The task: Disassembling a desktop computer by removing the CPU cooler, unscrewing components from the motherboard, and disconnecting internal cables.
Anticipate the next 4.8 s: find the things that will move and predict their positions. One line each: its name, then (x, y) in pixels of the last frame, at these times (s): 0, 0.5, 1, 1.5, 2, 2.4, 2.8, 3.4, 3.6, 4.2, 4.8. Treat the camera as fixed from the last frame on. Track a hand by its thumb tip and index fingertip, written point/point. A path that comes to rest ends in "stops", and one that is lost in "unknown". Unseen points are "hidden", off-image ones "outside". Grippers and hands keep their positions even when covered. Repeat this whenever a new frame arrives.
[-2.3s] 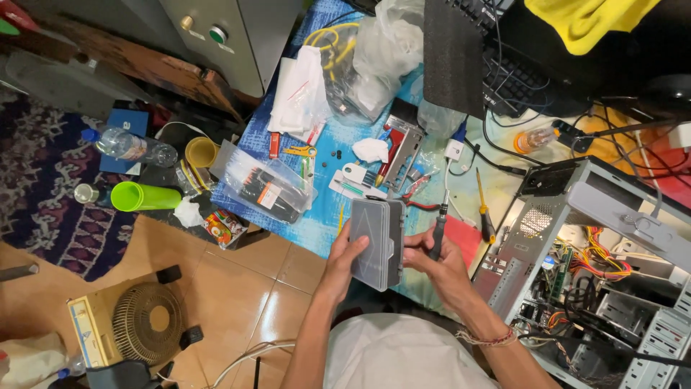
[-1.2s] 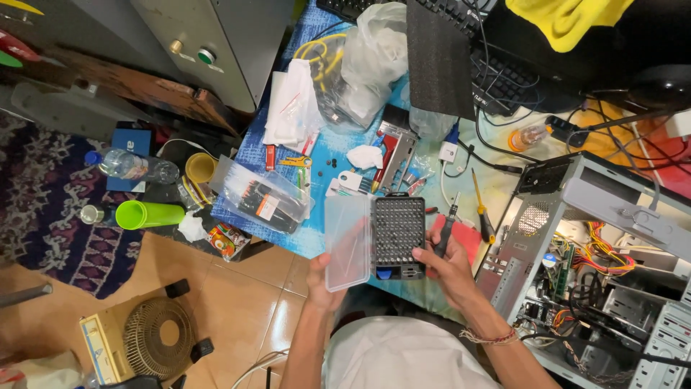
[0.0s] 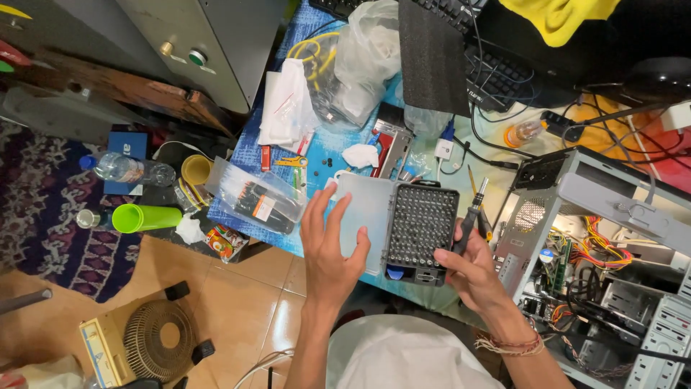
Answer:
black screwdriver bit case with clear lid: (419, 232) (414, 239) (415, 246) (417, 257) (419, 259) (421, 259) (416, 259) (413, 260) (412, 261) (405, 256) (389, 220)
black and silver precision screwdriver: (470, 221) (470, 227) (473, 231) (473, 232) (477, 230) (478, 227) (475, 228) (472, 231) (469, 232) (460, 235) (430, 211)
left hand: (361, 229)/(349, 196) (394, 232)/(392, 224) (388, 237)/(386, 228) (387, 238)/(386, 227) (394, 239)/(390, 220) (409, 239)/(406, 218) (406, 229)/(407, 205) (400, 228)/(391, 199) (407, 231)/(399, 203) (385, 226)/(380, 218) (323, 214)/(312, 208)
right hand: (434, 252)/(453, 238) (427, 261)/(451, 241) (433, 277)/(459, 257) (445, 280)/(461, 260) (453, 278)/(465, 259) (452, 275)/(464, 256) (446, 275)/(460, 255) (443, 276)/(456, 259) (441, 276)/(454, 257) (429, 269)/(448, 260) (404, 229)/(412, 219)

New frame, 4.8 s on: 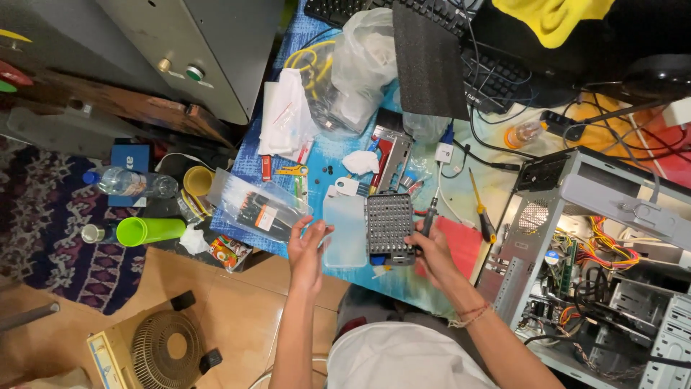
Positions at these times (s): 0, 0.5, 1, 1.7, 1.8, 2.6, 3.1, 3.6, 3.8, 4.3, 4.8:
black screwdriver bit case with clear lid: (390, 228) (370, 199) (379, 195) stops
black and silver precision screwdriver: (430, 218) (404, 198) (404, 192) (449, 229) (465, 232) (584, 276) (622, 293) (568, 270) (525, 252) (437, 202) (443, 197)
left hand: (323, 225)/(311, 219) (328, 198)/(324, 196) (353, 197)/(353, 194) (426, 200)/(425, 193) (442, 204)/(440, 197) (566, 244)/(567, 240) (617, 262)/(612, 258) (532, 237)/(521, 232) (461, 226)/(445, 218) (377, 181)/(372, 176) (379, 176)/(377, 174)
right hand: (404, 238)/(412, 227) (380, 207)/(390, 205) (384, 197)/(395, 203) (455, 235)/(446, 249) (474, 237)/(461, 254) (596, 278)/(570, 294) (629, 296)/(610, 309) (578, 276)/(567, 299) (526, 256)/(520, 278) (438, 209)/(438, 228) (444, 207)/(443, 223)

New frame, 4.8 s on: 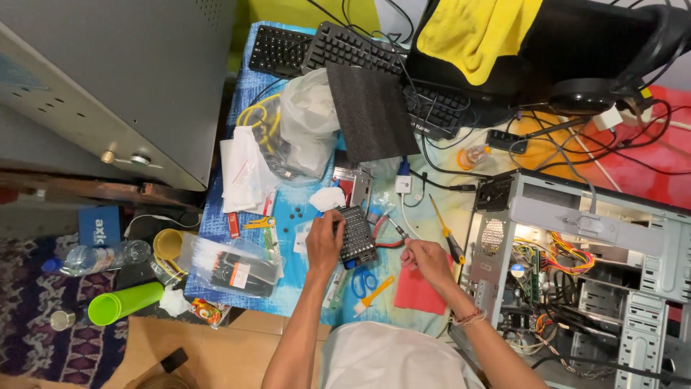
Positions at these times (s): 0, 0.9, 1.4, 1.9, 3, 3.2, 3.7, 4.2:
black and silver precision screwdriver: (405, 236) (415, 238) (411, 243) (410, 262) (517, 325) (542, 326) (604, 314) (579, 267)
left hand: (342, 222)/(340, 221) (339, 229)/(348, 222) (365, 249)/(372, 238) (376, 244)/(370, 233) (485, 299)/(479, 280) (530, 309)/(524, 297) (554, 313)/(558, 305) (540, 310)/(547, 309)
right hand: (407, 245)/(409, 261) (419, 251)/(420, 265) (417, 257)/(417, 271) (417, 273)/(419, 287) (523, 330)/(535, 359) (553, 335)/(563, 359) (612, 327)/(607, 319) (583, 268)/(575, 263)

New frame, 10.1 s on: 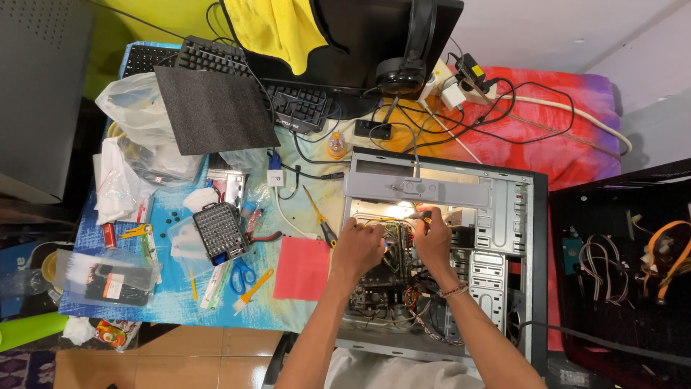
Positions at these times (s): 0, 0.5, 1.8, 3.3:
black and silver precision screwdriver: (421, 216) (421, 217) (438, 224) (388, 219)
left hand: (381, 241)/(378, 235) (380, 241)/(378, 235) (380, 243)/(375, 237) (363, 240)/(364, 255)
right hand: (417, 219)/(417, 210) (415, 224)/(418, 216) (427, 225)/(433, 221) (377, 219)/(377, 214)

